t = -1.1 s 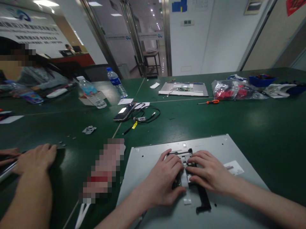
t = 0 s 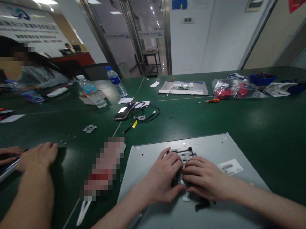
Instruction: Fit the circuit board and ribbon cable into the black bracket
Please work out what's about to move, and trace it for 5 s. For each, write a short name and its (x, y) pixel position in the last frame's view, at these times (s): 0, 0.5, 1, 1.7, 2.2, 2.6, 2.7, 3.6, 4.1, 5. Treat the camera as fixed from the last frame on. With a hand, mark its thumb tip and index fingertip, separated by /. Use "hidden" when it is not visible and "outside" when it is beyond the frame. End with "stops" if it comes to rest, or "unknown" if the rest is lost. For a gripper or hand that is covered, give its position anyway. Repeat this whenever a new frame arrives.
white flat ribbon cable: (185, 192) (185, 192) (185, 190) (184, 181) (185, 191) (185, 191) (185, 191) (183, 182) (182, 178) (183, 180)
left hand: (184, 190)/(184, 173) (184, 190)/(185, 171) (185, 187)/(186, 173) (185, 189)/(184, 173) (186, 190)/(186, 171) (185, 190)/(185, 171) (185, 190)/(185, 171) (185, 191)/(184, 171) (190, 200)/(184, 170) (183, 188)/(185, 173)
right hand: (188, 190)/(182, 183) (187, 188)/(184, 182) (187, 189)/(184, 182) (195, 165)/(192, 166) (188, 192)/(182, 181) (186, 194)/(183, 182) (186, 194)/(183, 183) (186, 193)/(179, 189) (187, 223)/(189, 201) (189, 218)/(192, 208)

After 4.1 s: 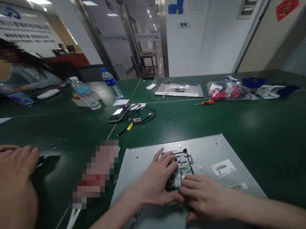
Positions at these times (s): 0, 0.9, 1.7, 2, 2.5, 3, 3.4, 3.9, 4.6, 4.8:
grey metal display panel: (185, 186) (185, 186) (185, 186) (185, 186) (185, 186) (185, 186) (185, 186) (186, 188) (186, 178) (186, 177)
white flat ribbon cable: (177, 181) (179, 183) (178, 180) (178, 182) (179, 184) (182, 192) (181, 199) (180, 189) (181, 180) (181, 178)
small green circuit board: (171, 183) (172, 184) (172, 184) (172, 184) (172, 184) (172, 182) (172, 182) (172, 183) (173, 171) (173, 169)
left hand: (185, 203)/(179, 173) (179, 191)/(181, 176) (184, 199)/(180, 176) (181, 196)/(180, 176) (183, 196)/(180, 175) (178, 187)/(180, 176) (180, 187)/(180, 176) (181, 195)/(181, 178) (179, 179)/(180, 166) (178, 176)/(180, 163)
right hand: (183, 228)/(185, 204) (184, 222)/(188, 212) (182, 205)/(181, 195) (182, 204)/(182, 195) (182, 207)/(180, 194) (183, 207)/(182, 193) (188, 210)/(190, 202) (209, 215)/(203, 183) (203, 197)/(200, 169) (202, 193)/(198, 167)

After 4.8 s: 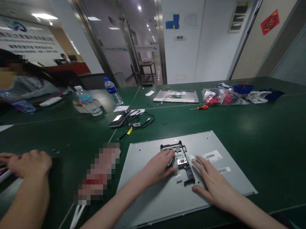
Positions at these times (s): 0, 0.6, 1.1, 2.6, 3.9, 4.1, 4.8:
left hand: (174, 171)/(176, 159) (174, 171)/(176, 160) (174, 174)/(176, 160) (169, 174)/(176, 170) (171, 174)/(178, 169) (171, 174)/(179, 168) (171, 172)/(179, 166)
right hand: (195, 185)/(192, 162) (188, 178)/(180, 159) (179, 179)/(173, 170) (180, 181)/(173, 172) (181, 189)/(180, 187) (182, 181)/(180, 180) (180, 186)/(178, 180)

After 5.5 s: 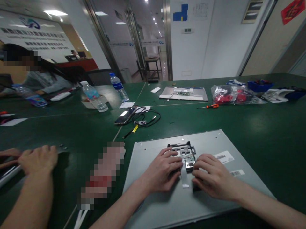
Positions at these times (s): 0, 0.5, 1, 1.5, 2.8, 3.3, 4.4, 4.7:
white flat ribbon cable: (185, 176) (183, 170) (184, 173) stops
right hand: (193, 178)/(191, 177) (188, 193)/(183, 186) (189, 192)/(187, 188) (189, 189)/(185, 184) (188, 191)/(189, 183) (188, 188)/(183, 177) (188, 189)/(189, 183) (188, 187)/(185, 181)

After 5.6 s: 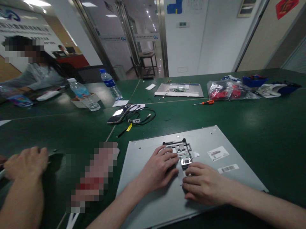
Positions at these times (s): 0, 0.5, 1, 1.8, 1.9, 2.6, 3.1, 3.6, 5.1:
left hand: (177, 170)/(182, 162) (177, 169)/(182, 160) (177, 170)/(182, 161) (179, 175)/(183, 161) (179, 175)/(183, 161) (178, 173)/(183, 160) (179, 179)/(182, 162) (179, 183)/(180, 164) (179, 177)/(181, 160)
right hand: (184, 196)/(186, 191) (182, 189)/(183, 177) (183, 185)/(187, 181) (183, 183)/(179, 174) (183, 184)/(180, 175) (183, 195)/(183, 187) (183, 193)/(186, 188) (197, 149)/(194, 150) (194, 156)/(193, 158)

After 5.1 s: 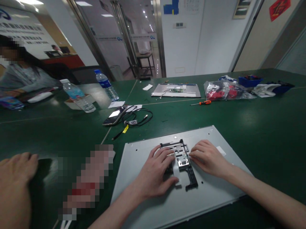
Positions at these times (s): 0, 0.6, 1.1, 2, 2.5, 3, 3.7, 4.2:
white flat ribbon cable: (177, 174) (177, 174) (176, 172) (175, 167) stops
left hand: (176, 180)/(179, 161) (175, 173)/(177, 162) (174, 173)/(177, 161) (174, 174)/(179, 161) (178, 177)/(180, 161) (177, 181)/(180, 161) stops
right hand: (192, 157)/(190, 159) (189, 163)/(181, 155) (188, 165)/(181, 157) (184, 184)/(175, 172) (183, 185)/(176, 176) (183, 186)/(177, 178) (183, 185)/(175, 175) (183, 184)/(179, 179)

